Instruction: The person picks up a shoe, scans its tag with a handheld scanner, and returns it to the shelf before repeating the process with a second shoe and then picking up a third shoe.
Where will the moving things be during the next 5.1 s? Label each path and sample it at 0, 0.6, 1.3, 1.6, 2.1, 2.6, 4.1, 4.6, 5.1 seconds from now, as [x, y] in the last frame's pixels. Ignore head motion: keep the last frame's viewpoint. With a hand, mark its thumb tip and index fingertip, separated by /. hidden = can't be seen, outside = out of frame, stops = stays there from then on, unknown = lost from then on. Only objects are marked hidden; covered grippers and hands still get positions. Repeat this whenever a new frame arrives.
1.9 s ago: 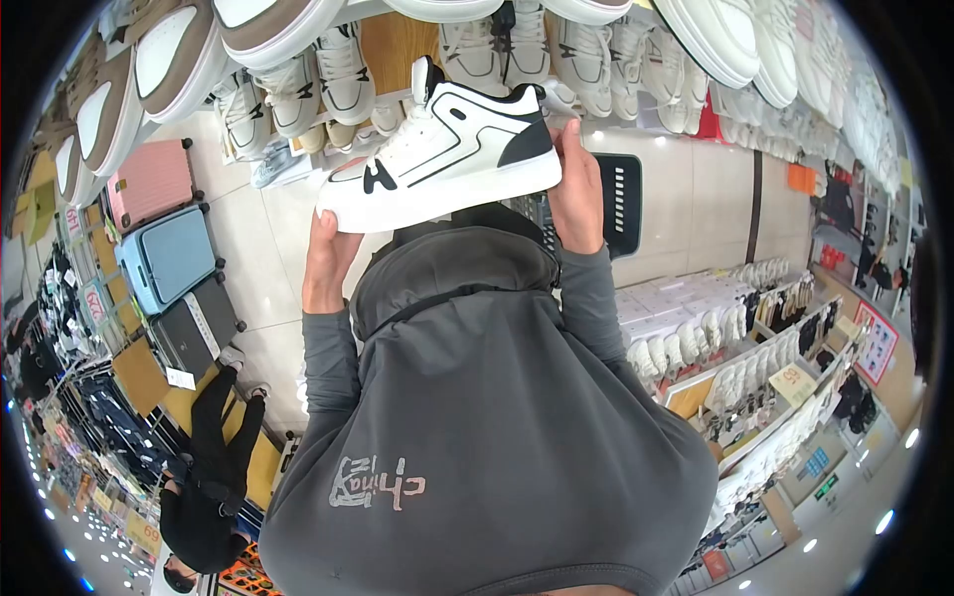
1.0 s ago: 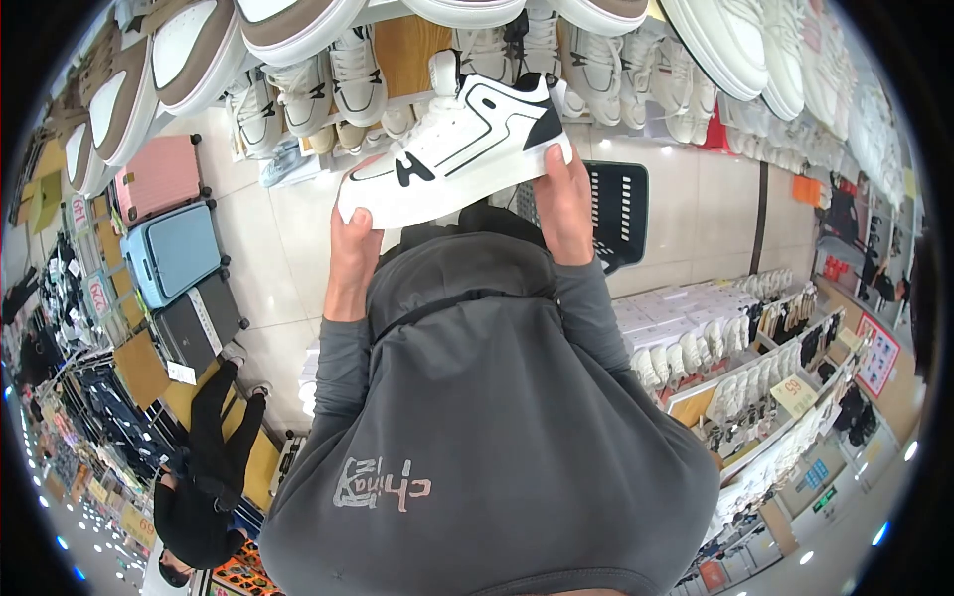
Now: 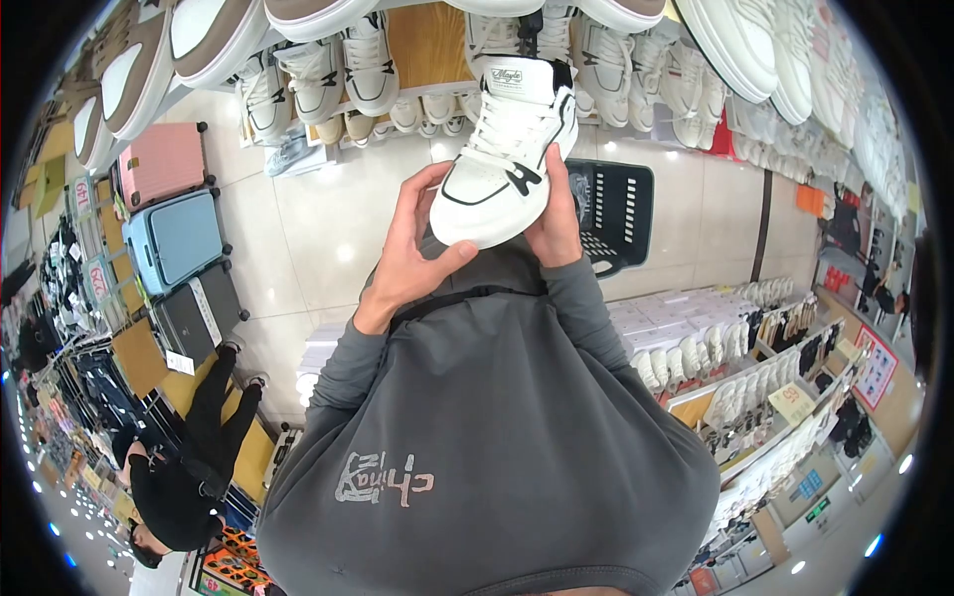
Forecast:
white high-top sneaker with black trim: [504, 152] [506, 188] [464, 212] [438, 191] [404, 163] [427, 141] [475, 182] stops
left hand: [477, 243]/[446, 166] [453, 190]/[449, 155] [394, 194]/[440, 179] [373, 179]/[404, 151] [331, 174]/[359, 142] [322, 174]/[364, 134] [448, 253]/[434, 192] stops
right hand: [555, 145]/[514, 131] [550, 161]/[492, 153] [489, 191]/[451, 195] [490, 180]/[452, 189] [519, 197]/[480, 149] [549, 182]/[527, 137] [558, 149]/[547, 128] [526, 167]/[529, 135] [536, 171]/[530, 145]

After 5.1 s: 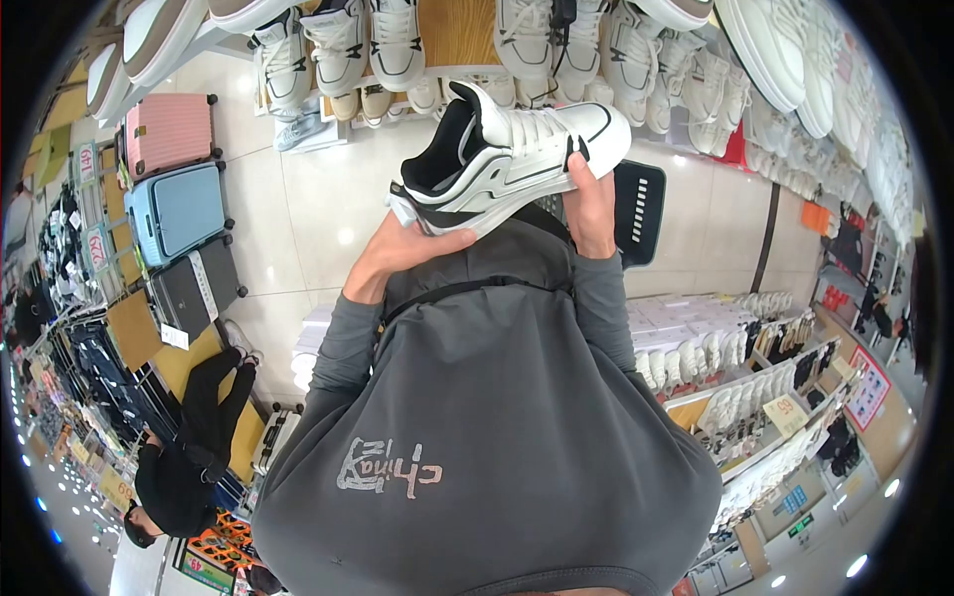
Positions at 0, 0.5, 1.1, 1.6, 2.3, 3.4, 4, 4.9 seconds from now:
white high-top sneaker with black trim: [504, 161] [505, 159] [502, 145] [502, 146] [526, 151] [545, 163] [507, 184] [513, 193]
left hand: [475, 237]/[466, 171] [474, 232]/[465, 172] [489, 218]/[475, 170] [505, 223]/[469, 155] [521, 225]/[482, 158] [514, 220]/[501, 164] [491, 146]/[478, 121] [498, 129]/[484, 127]
right hand: [570, 155]/[564, 129] [575, 153]/[563, 127] [507, 161]/[536, 120] [546, 146]/[520, 127] [576, 140]/[508, 132] [585, 150]/[531, 132] [544, 157]/[495, 153] [530, 164]/[480, 170]

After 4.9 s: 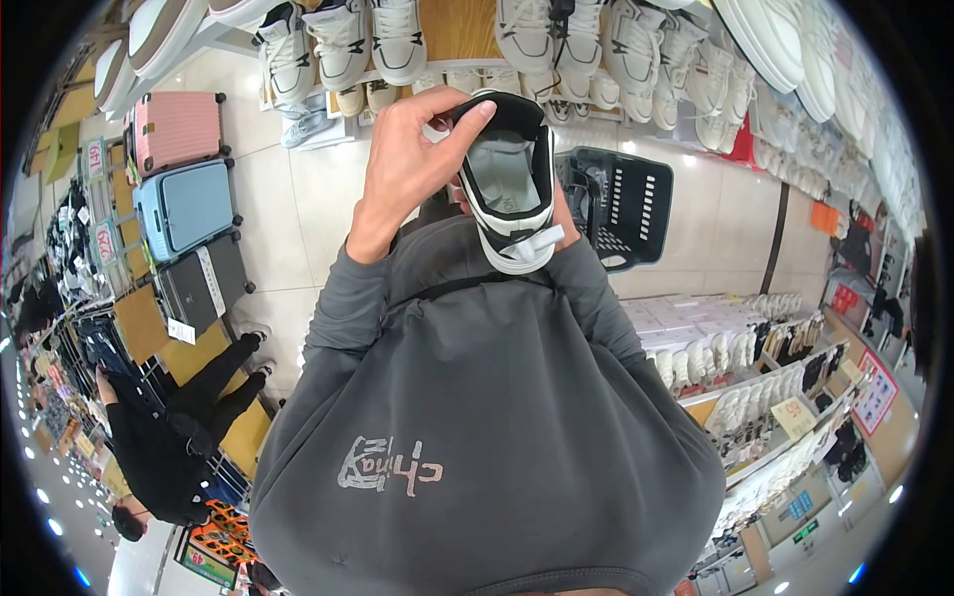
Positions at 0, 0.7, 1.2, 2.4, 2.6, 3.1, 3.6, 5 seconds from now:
white high-top sneaker with black trim: [508, 179] [511, 167] [513, 162] [519, 153] [516, 150] [514, 147] [508, 151] [514, 112]
left hand: [488, 112]/[476, 111] [489, 116]/[482, 106] [496, 123]/[496, 110] [465, 130]/[483, 115] [457, 133]/[474, 116] [464, 151]/[450, 103] [462, 173]/[484, 125] [520, 115]/[509, 96]
right hand: [527, 151]/[477, 158] [553, 135]/[502, 129] [549, 125]/[498, 119] [562, 119]/[506, 111] [560, 118]/[506, 110] [561, 116]/[508, 106] [550, 122]/[508, 113] [551, 83]/[537, 76]

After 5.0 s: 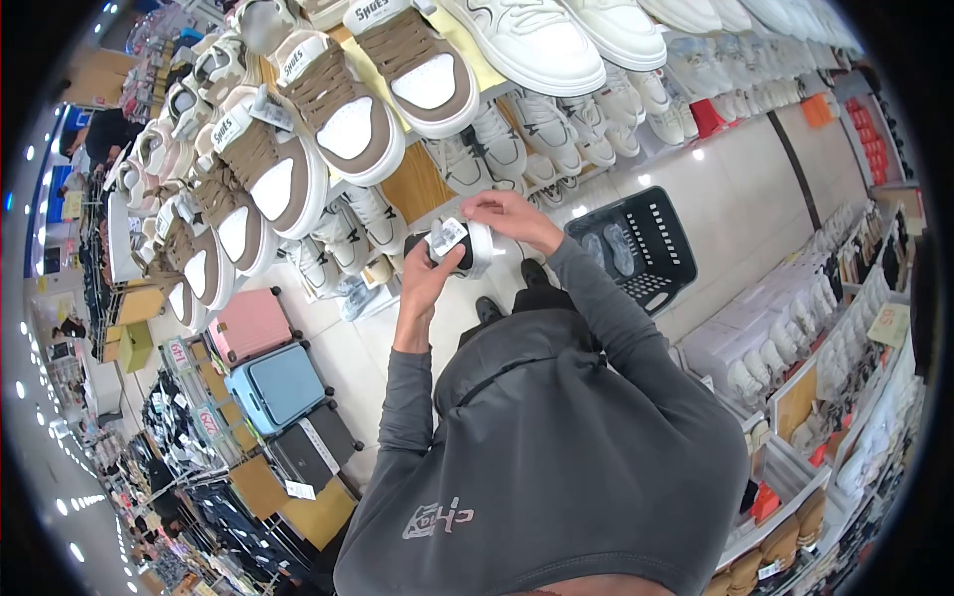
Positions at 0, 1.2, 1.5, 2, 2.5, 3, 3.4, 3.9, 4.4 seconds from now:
white high-top sneaker with black trim: [459, 247] [447, 238] [446, 261] [432, 278] [395, 290] [398, 296] stops
black handheld barcode scanner: [468, 137] [470, 147] [470, 150] [454, 230] [470, 282] [469, 293] [472, 289] [465, 291] [466, 294]
left hand: [461, 248]/[452, 236] [448, 245]/[444, 231] [439, 270]/[439, 249] [426, 283]/[432, 270] [410, 308]/[410, 285] [404, 310]/[404, 292] stops
right hand: [470, 213]/[463, 210] [452, 125]/[463, 111] [462, 162]/[466, 146] [461, 268]/[464, 255] [486, 312]/[477, 275] [493, 316]/[478, 281] stops

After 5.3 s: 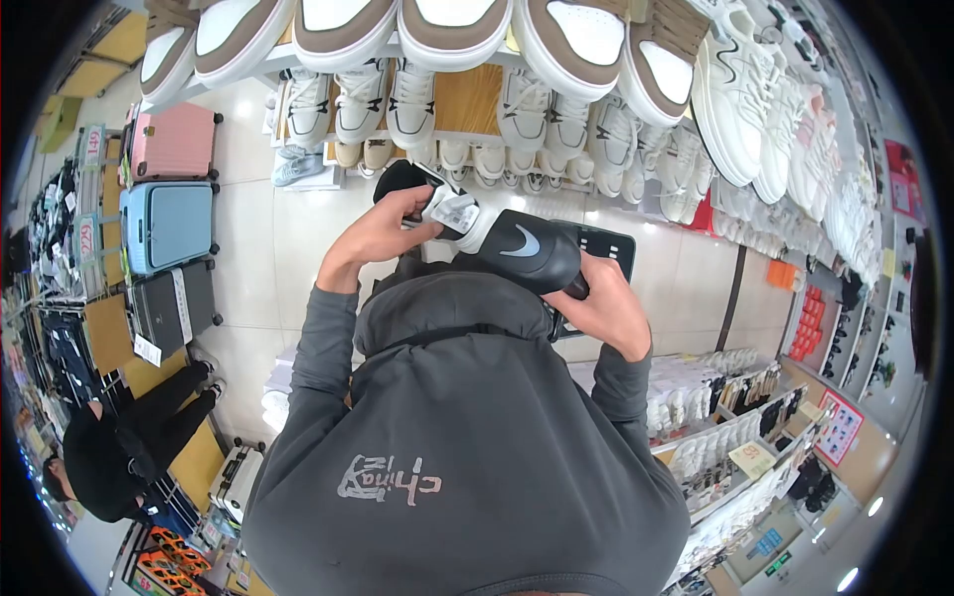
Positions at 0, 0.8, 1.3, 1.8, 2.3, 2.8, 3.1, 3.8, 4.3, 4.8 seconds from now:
white high-top sneaker with black trim: [440, 209] [468, 191] [495, 171] [497, 158] [494, 157] [502, 159] [511, 174] [499, 206] [503, 213] [485, 199]
black handheld barcode scanner: [532, 253] [539, 189] [578, 102] [570, 102] [562, 101] stops
left hand: [438, 231]/[447, 211] [463, 188]/[466, 170] [481, 152]/[478, 140] [487, 140]/[482, 133] [485, 139]/[479, 131] [490, 137]/[486, 128] [505, 160]/[503, 146] [463, 244]/[446, 201] [492, 269]/[477, 220] [484, 254]/[474, 220]
right hand: [546, 290]/[550, 252] [553, 228]/[567, 204] [575, 112]/[580, 110] [554, 66]/[555, 58] [560, 85]/[566, 78] [524, 119]/[512, 106] [536, 137]/[520, 119] [560, 143]/[517, 139] [567, 143]/[521, 140] [538, 166]/[490, 161]

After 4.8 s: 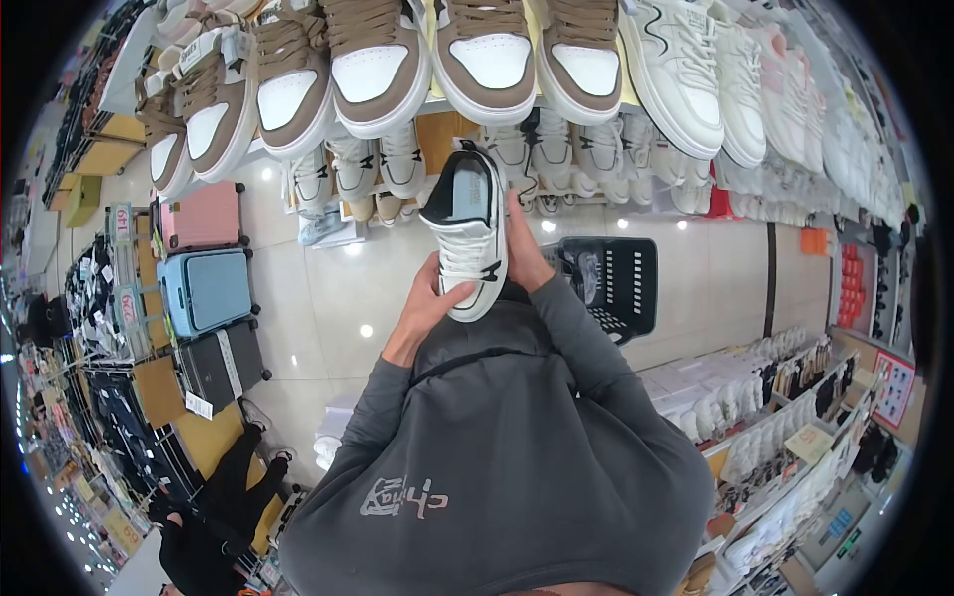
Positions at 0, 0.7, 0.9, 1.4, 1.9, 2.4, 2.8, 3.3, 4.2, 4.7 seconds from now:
white high-top sneaker with black trim: [468, 232] [472, 228] [491, 230] [534, 199] [525, 157] [500, 155] [500, 153] [502, 152] [542, 139] [542, 139]
left hand: [473, 284]/[464, 254] [441, 239]/[421, 191] [450, 225]/[443, 202] [463, 166]/[446, 144] [462, 118]/[448, 108] [447, 120]/[431, 100] [445, 124]/[431, 102] [448, 123]/[437, 103] [533, 126]/[533, 120] [536, 112]/[531, 106]
right hand: [511, 191]/[469, 196] [500, 210]/[466, 216] [498, 204]/[463, 211] [506, 183]/[474, 184] [480, 170]/[467, 186] [468, 169]/[458, 180] [465, 172]/[457, 181] [470, 173]/[463, 185] [532, 118]/[550, 109] [528, 116]/[538, 106]

